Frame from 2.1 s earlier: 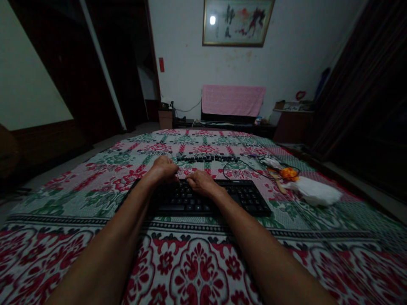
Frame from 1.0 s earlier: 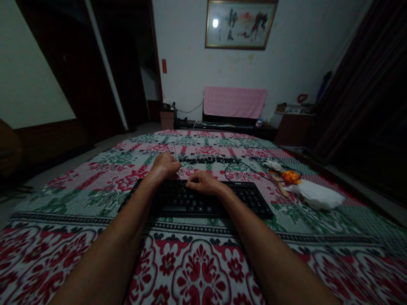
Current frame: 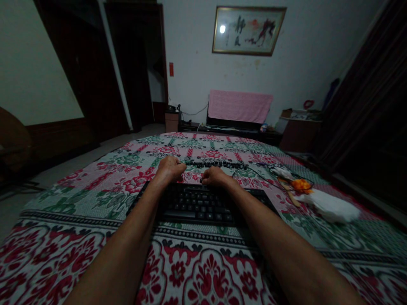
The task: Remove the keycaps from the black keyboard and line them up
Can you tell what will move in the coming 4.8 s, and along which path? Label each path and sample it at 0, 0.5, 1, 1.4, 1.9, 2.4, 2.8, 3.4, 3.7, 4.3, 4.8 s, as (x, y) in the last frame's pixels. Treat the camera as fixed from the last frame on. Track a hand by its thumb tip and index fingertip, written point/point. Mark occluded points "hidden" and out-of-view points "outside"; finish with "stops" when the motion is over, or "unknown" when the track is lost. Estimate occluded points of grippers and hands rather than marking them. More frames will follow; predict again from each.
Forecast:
black keycap: (203, 177) (194, 164) stops
right hand: (204, 183)/(202, 181) (195, 165)/(195, 164) (197, 165)/(198, 165) (204, 175)/(203, 177) (196, 181)/(197, 186) (197, 181)/(197, 186) (197, 181)/(197, 187) (197, 181)/(197, 186) (197, 181)/(197, 186) (194, 184)/(188, 181) (189, 181)/(187, 182)

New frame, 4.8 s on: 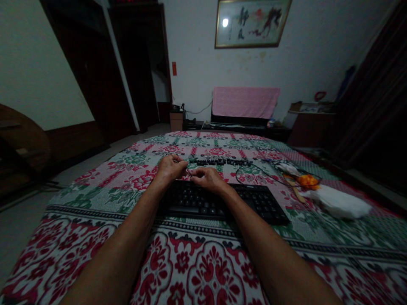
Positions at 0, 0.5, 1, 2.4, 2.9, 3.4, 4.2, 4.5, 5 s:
thin metal keycap puller: (188, 171) (181, 163) (178, 162) (178, 163) (177, 163) (178, 168) (186, 175) (183, 174) (197, 179)
black keycap: (191, 175) (199, 173) (204, 172) (196, 162) stops
left hand: (187, 163)/(184, 162) (184, 159)/(181, 159) (181, 161)/(178, 160) (178, 159)/(175, 159) (178, 158)/(175, 158) (180, 163)/(177, 162) (185, 173)/(183, 174) (181, 171)/(181, 173) (193, 172)/(193, 173)
right hand: (192, 178)/(191, 179) (202, 175)/(198, 172) (205, 176)/(204, 172) (199, 165)/(196, 164) (197, 163)/(195, 160) (199, 176)/(197, 175) (199, 182)/(198, 185) (196, 182)/(197, 185) (204, 181)/(203, 184)

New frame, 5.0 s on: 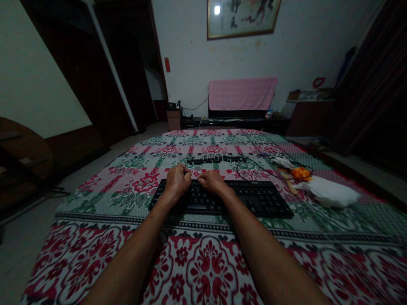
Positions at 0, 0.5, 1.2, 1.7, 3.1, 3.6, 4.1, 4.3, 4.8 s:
thin metal keycap puller: (193, 179) (195, 179) (187, 173) hidden (202, 164) (175, 157) (173, 158) stops
left hand: (188, 173)/(188, 173) (192, 176)/(193, 174) (188, 172)/(188, 173) (192, 172)/(195, 171) (200, 157)/(198, 157) (177, 154)/(175, 155) (175, 154)/(172, 156) stops
right hand: (200, 180)/(200, 183) (200, 180)/(199, 184) (200, 180)/(199, 184) (200, 179)/(198, 183) (203, 173)/(201, 171) (208, 175)/(206, 174) (211, 174)/(207, 174) (210, 173)/(208, 174) (208, 171)/(207, 173)

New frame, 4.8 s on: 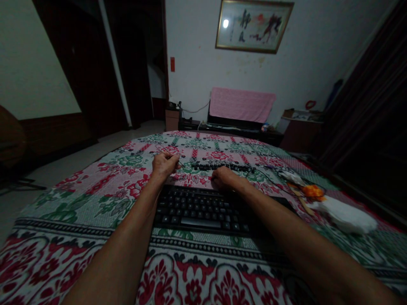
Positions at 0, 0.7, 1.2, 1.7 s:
black keycap: (213, 176) (194, 165) stops
right hand: (216, 180)/(213, 181) (196, 169)/(194, 167) (195, 169)/(194, 168) (211, 175)/(210, 176)

